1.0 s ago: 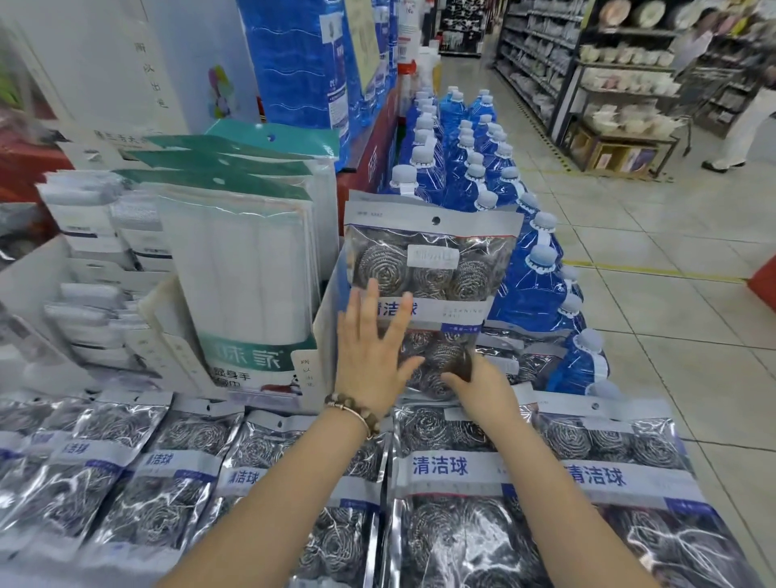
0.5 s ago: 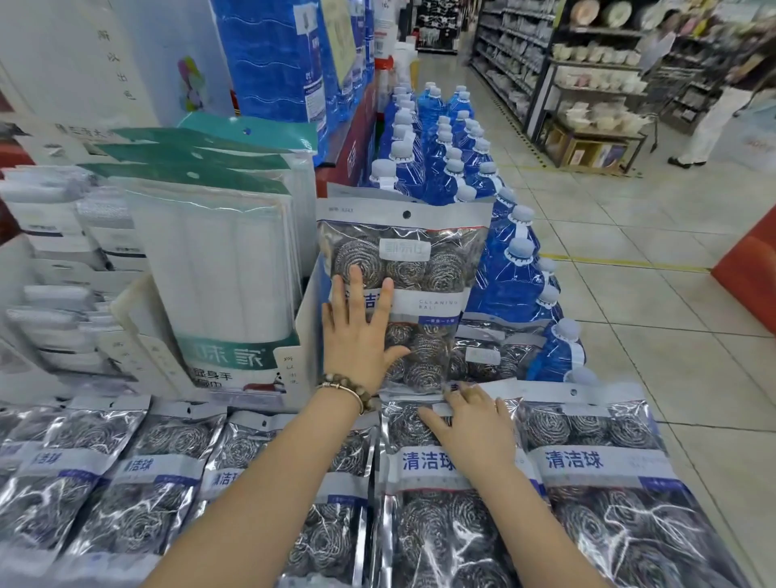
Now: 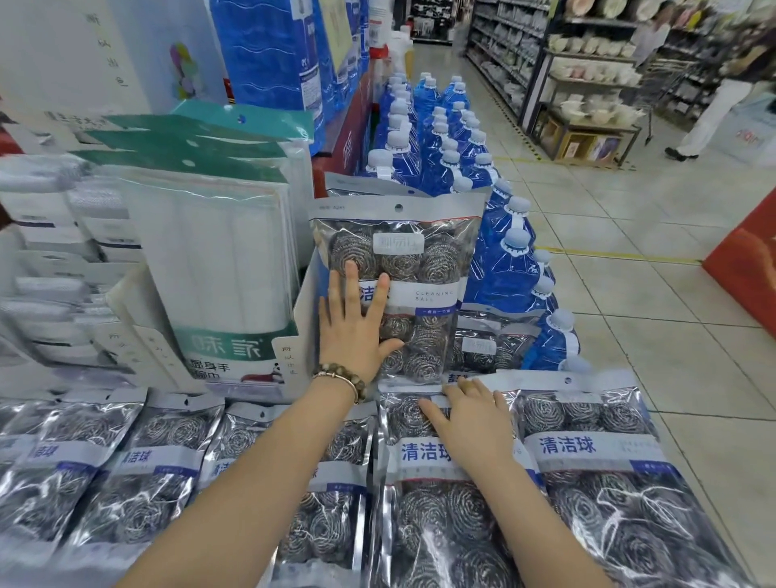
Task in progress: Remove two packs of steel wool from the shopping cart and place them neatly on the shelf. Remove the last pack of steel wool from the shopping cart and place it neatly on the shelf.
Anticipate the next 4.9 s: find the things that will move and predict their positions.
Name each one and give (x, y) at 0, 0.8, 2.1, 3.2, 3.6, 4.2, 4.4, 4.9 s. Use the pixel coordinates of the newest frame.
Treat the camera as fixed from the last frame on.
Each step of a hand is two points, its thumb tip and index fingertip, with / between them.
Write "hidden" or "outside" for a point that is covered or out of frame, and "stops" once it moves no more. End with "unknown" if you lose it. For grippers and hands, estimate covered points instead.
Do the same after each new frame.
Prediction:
large pack of steel wool: (394, 287) (380, 288) (287, 426) hidden hidden hidden hidden hidden
left hand: (400, 348)/(377, 274) (366, 345)/(350, 284) outside unknown
right hand: (422, 395)/(443, 378) (401, 367)/(436, 329) outside outside unknown

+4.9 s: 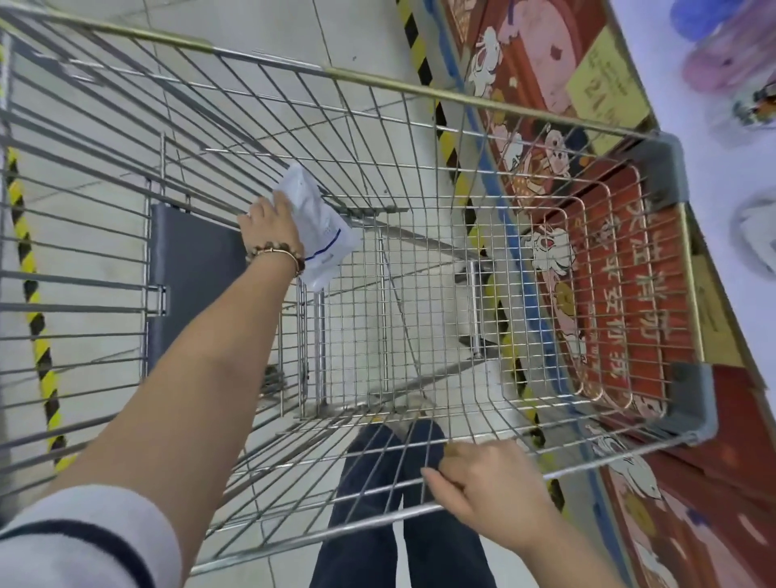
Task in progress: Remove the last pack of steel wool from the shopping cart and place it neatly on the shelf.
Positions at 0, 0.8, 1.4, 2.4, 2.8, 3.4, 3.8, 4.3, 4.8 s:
small pack of steel wool: (310, 228) (351, 265) (532, 346) outside outside outside outside outside outside
left hand: (294, 246)/(273, 196) (338, 263)/(308, 230) (520, 426)/(570, 398) outside outside outside outside outside outside
right hand: (428, 461)/(461, 490) (420, 458)/(451, 481) (629, 336)/(549, 340) outside outside outside outside outside outside

